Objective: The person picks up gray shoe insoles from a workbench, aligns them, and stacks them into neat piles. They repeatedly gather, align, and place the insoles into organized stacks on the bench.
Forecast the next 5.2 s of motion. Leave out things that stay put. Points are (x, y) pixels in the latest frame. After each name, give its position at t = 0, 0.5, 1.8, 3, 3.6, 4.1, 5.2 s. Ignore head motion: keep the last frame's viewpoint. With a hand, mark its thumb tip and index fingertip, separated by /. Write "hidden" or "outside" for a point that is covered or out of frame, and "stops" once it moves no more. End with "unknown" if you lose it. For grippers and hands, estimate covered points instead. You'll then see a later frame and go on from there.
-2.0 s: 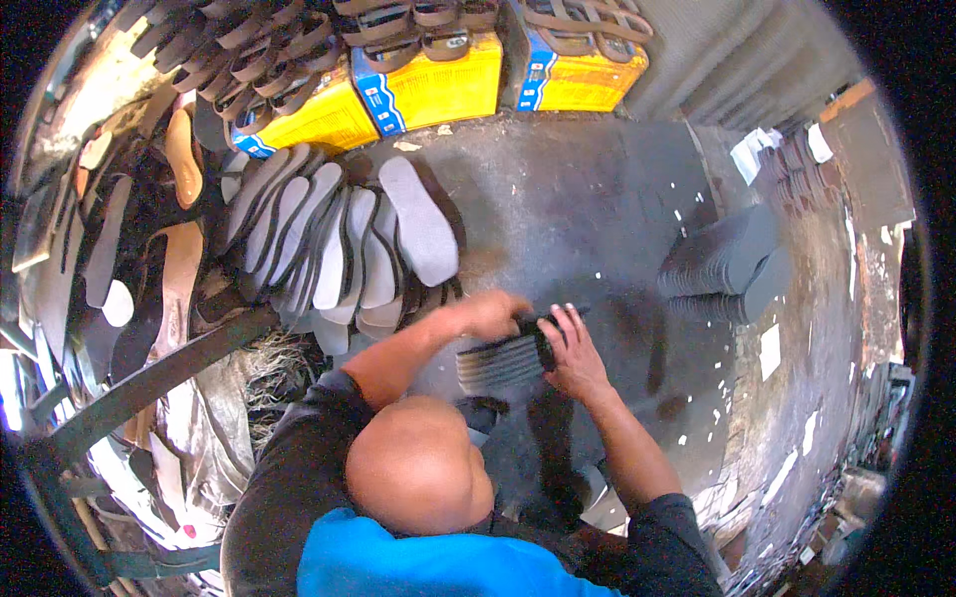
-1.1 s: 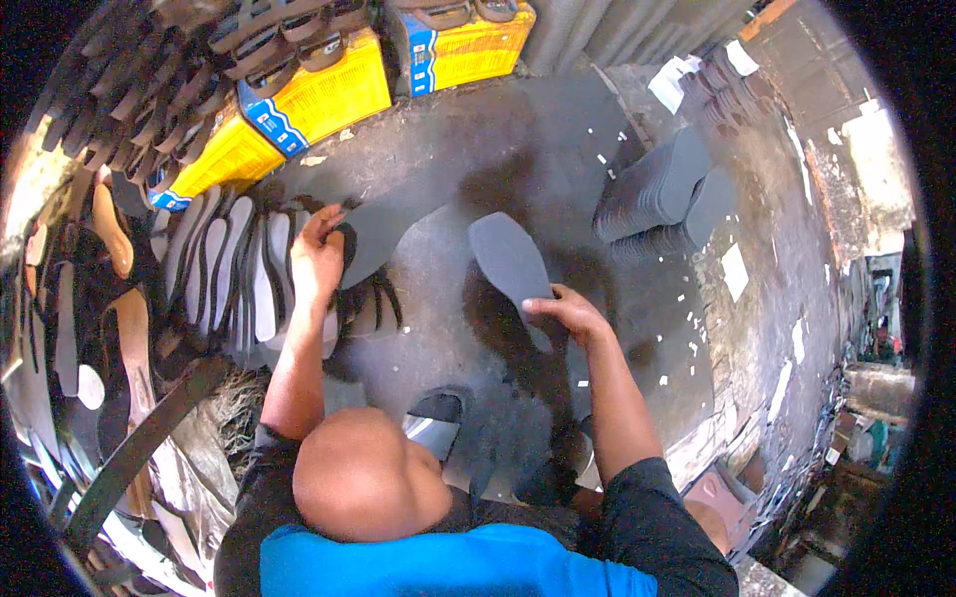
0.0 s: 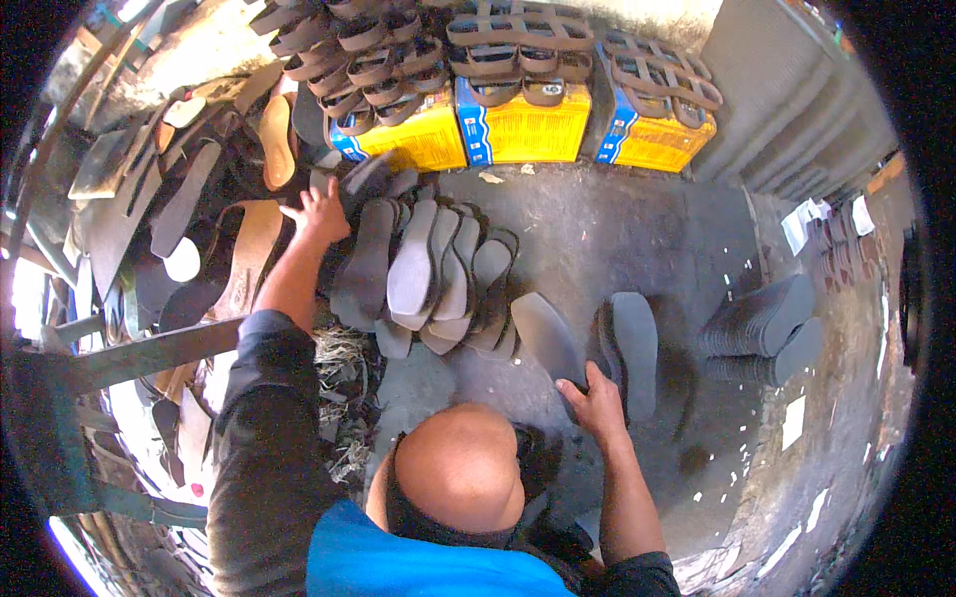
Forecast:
bunch of gray insoles: (550, 340) (589, 332) (566, 353) (651, 343) stops
bunch of gray insoles: (363, 179) (439, 186) hidden hidden hidden hidden hidden
bunch of gray insoles: hidden hidden hidden (478, 307) (552, 343) (529, 338) (501, 349)
left hand: (342, 225)/(332, 177) (390, 223)/(395, 174) (547, 404)/(553, 311) (434, 308)/(458, 283) (452, 272)/(403, 247) (504, 309)/(467, 273) (474, 334)/(471, 315)
right hand: (560, 384)/(584, 377) (586, 364)/(594, 355) (538, 386)/(576, 341) (600, 333)/(604, 307) (556, 393)/(582, 366) (514, 384)/(540, 365) (515, 378)/(532, 321)

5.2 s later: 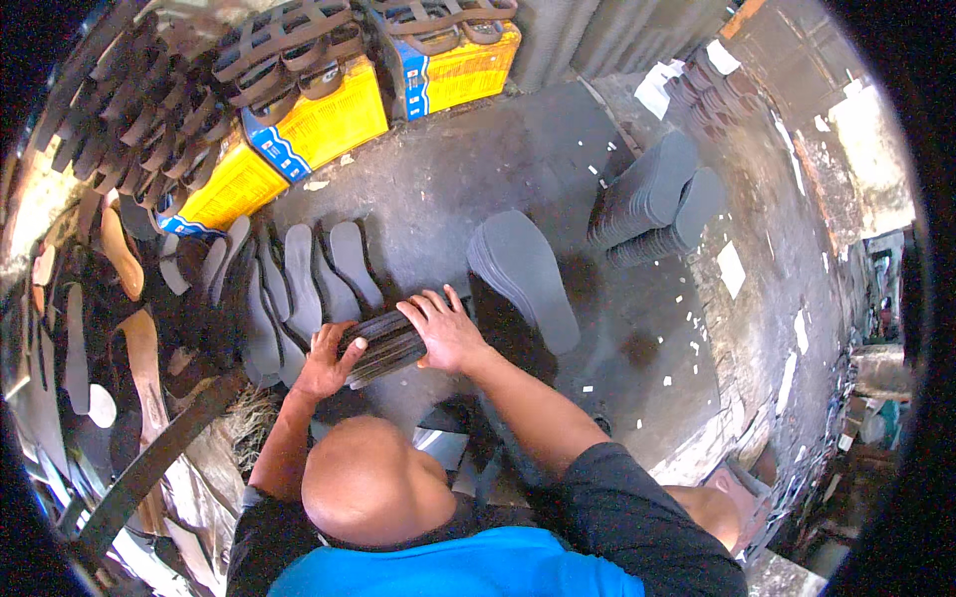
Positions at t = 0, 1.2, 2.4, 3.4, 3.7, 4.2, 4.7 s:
bunch of gray insoles: (388, 343) (552, 264) (557, 270) (557, 270) hidden hidden hidden
bunch of gray insoles: (227, 261) (226, 257) (409, 297) (426, 311) (509, 213) (583, 248) (583, 248)
bunch of gray insoles: hidden hidden hidden (263, 304) (258, 306) (287, 284) (423, 318)
left hand: (356, 343)/(348, 325) (240, 294)/(191, 275) (407, 351)/(373, 262) (289, 327)/(242, 319) (294, 335)/(246, 327) (311, 339)/(262, 313) (323, 364)/(269, 343)
right hand: (420, 362)/(406, 302) (568, 279)/(574, 264) (419, 354)/(443, 261) (435, 354)/(464, 313) (529, 294)/(560, 249) (595, 257)/(638, 208) (439, 340)/(448, 335)

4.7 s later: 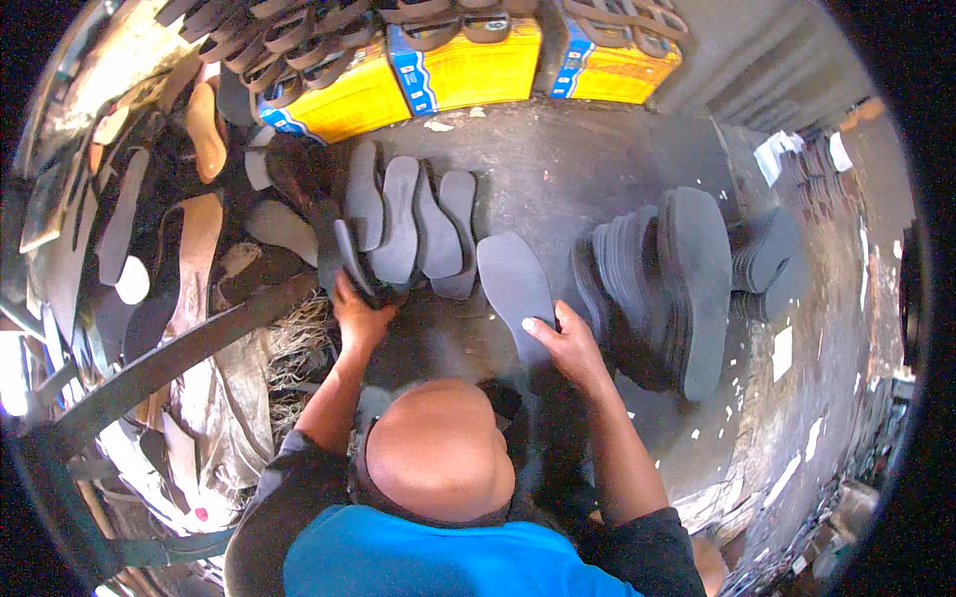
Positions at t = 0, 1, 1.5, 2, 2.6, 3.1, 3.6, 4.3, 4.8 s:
bunch of gray insoles: (518, 296) (509, 281) (510, 297) (509, 304) (519, 320) (480, 298) (489, 269) (536, 297) (513, 237)
left hand: (389, 305)/(340, 267) (456, 256)/(400, 226) (453, 273)/(415, 249) (450, 260)/(415, 242) (474, 275)/(437, 233) (441, 287)/(431, 262) (454, 240)/(453, 215) (532, 282)/(535, 241) (459, 263)/(432, 230)
right hand: (528, 322)/(535, 320) (507, 326)/(531, 314) (503, 344)/(529, 323) (499, 348)/(529, 324) (518, 372)/(531, 347) (486, 338)/(501, 284) (499, 316)/(542, 268) (509, 337)/(568, 300) (516, 302)/(579, 257)

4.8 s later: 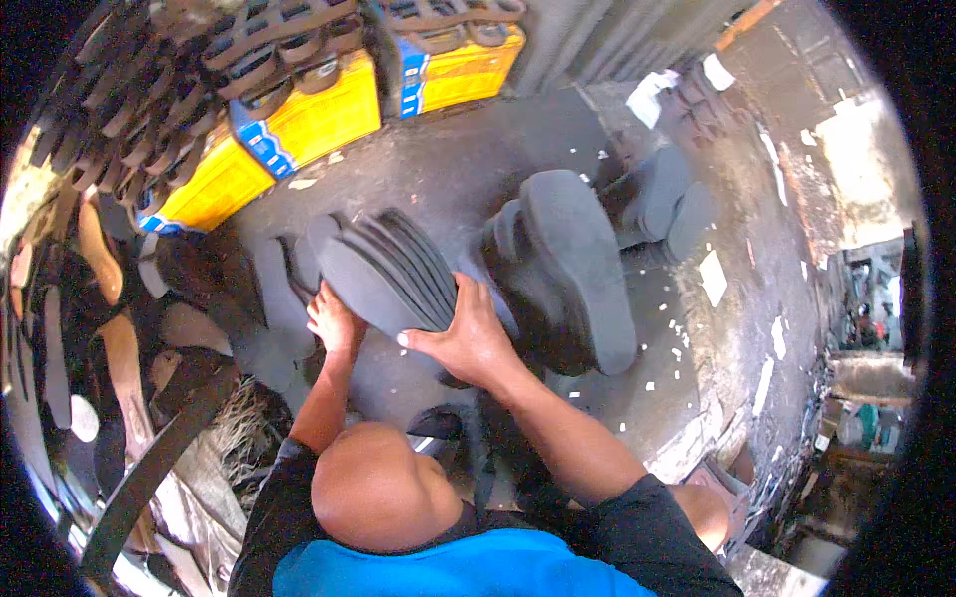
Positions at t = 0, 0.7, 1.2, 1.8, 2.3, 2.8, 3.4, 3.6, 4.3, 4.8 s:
bunch of gray insoles: (388, 276) (644, 226) (618, 235) (605, 240) (605, 240) (605, 240) (605, 240) (605, 240) (605, 240) hidden
bunch of gray insoles: (338, 266) (343, 258) (281, 275) (345, 267) (394, 363) (398, 384) (399, 351) (391, 355) (340, 289) hidden
tall stack of gray insoles: (550, 281) (550, 281) (550, 281) (550, 281) (550, 281) (550, 281) (550, 281) (550, 281) (550, 281) (599, 257)
left hand: (361, 308)/(326, 285) (372, 304)/(320, 271) (333, 301)/(286, 287) (374, 312)/(318, 279) (295, 335)/(236, 330) (364, 358)/(365, 339) (385, 390)/(374, 340) (383, 388)/(386, 327) (301, 299)/(248, 195) (677, 236)/(681, 195)
right hand: (410, 338)/(460, 273) (691, 259)/(669, 257) (658, 252)/(682, 208) (547, 339)/(585, 256) (431, 379)/(434, 346) (436, 380)/(421, 349) (435, 372)/(433, 322) (422, 374)/(432, 321) (380, 365)/(419, 281) (685, 190)/(648, 200)

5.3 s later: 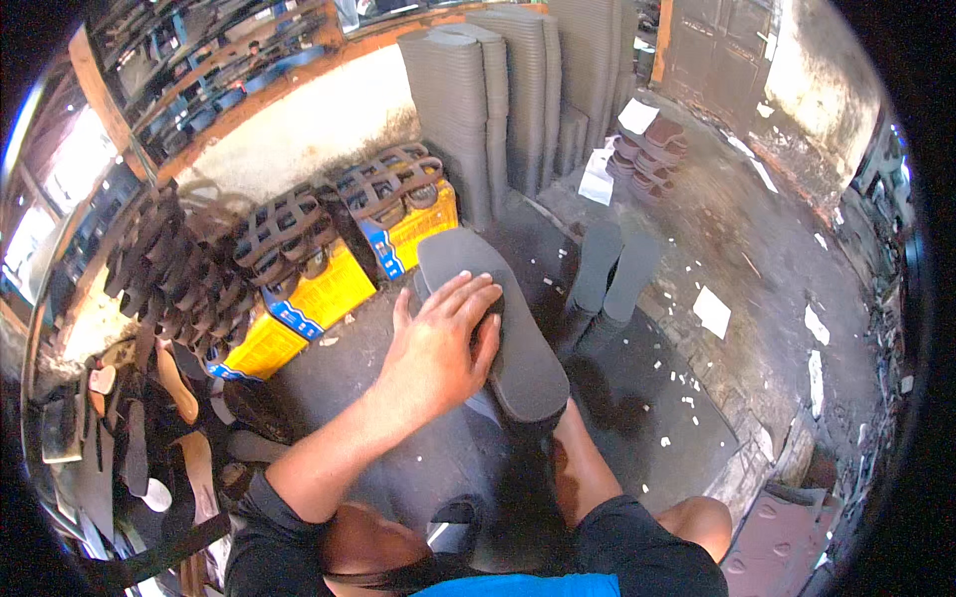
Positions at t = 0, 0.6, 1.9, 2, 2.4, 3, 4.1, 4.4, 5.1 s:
tall stack of gray insoles: (496, 336) (501, 341) (411, 419) (415, 416) (388, 370) (408, 380) (400, 387) (399, 388) (402, 396)
left hand: (494, 326)/(493, 290) (496, 336)/(495, 287) (342, 443)/(313, 431) (347, 436)/(317, 425) (317, 423)/(260, 411) (329, 433)/(292, 416) (336, 436)/(311, 416) (340, 445)/(313, 430) (346, 441)/(316, 431)
right hand: (521, 335)/(501, 361) (515, 359)/(494, 382) (481, 387)/(504, 377) (477, 384)/(492, 381) (489, 365)/(501, 326) (488, 374)/(504, 338) (485, 390)/(489, 349) (487, 388)/(494, 352) (479, 362)/(495, 357)

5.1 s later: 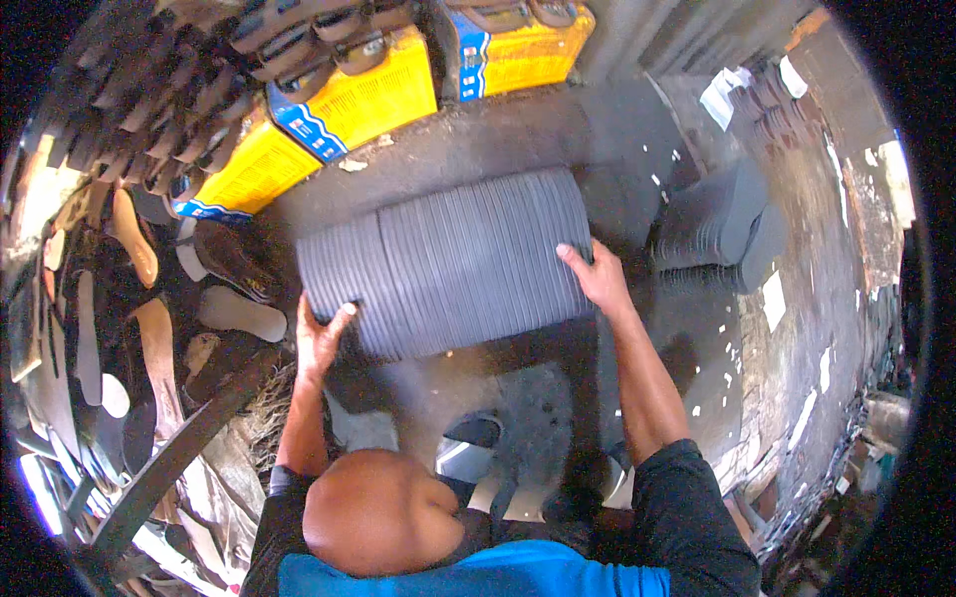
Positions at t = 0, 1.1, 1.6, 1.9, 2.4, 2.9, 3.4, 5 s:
tall stack of gray insoles: (445, 264) (396, 222) (398, 174) (540, 114) (581, 135) (534, 208) stops
short stack of gray insoles: hidden hidden hidden hidden hidden (581, 88) (344, 253) (386, 312)
left hand: (354, 312)/(312, 288) (236, 227)/(241, 217) (276, 115)/(275, 74) (540, 43)/outside (623, 39)/(500, 15) outside (241, 253)/(264, 235) (356, 344)/(327, 336)
right hand: (562, 249)/(574, 245) (515, 208)/(523, 217) (534, 203)/(541, 212) (603, 175)/(580, 178) (518, 270)/(591, 230) (543, 238)/(598, 202) (458, 327)/(465, 274) (418, 323)/(462, 296)

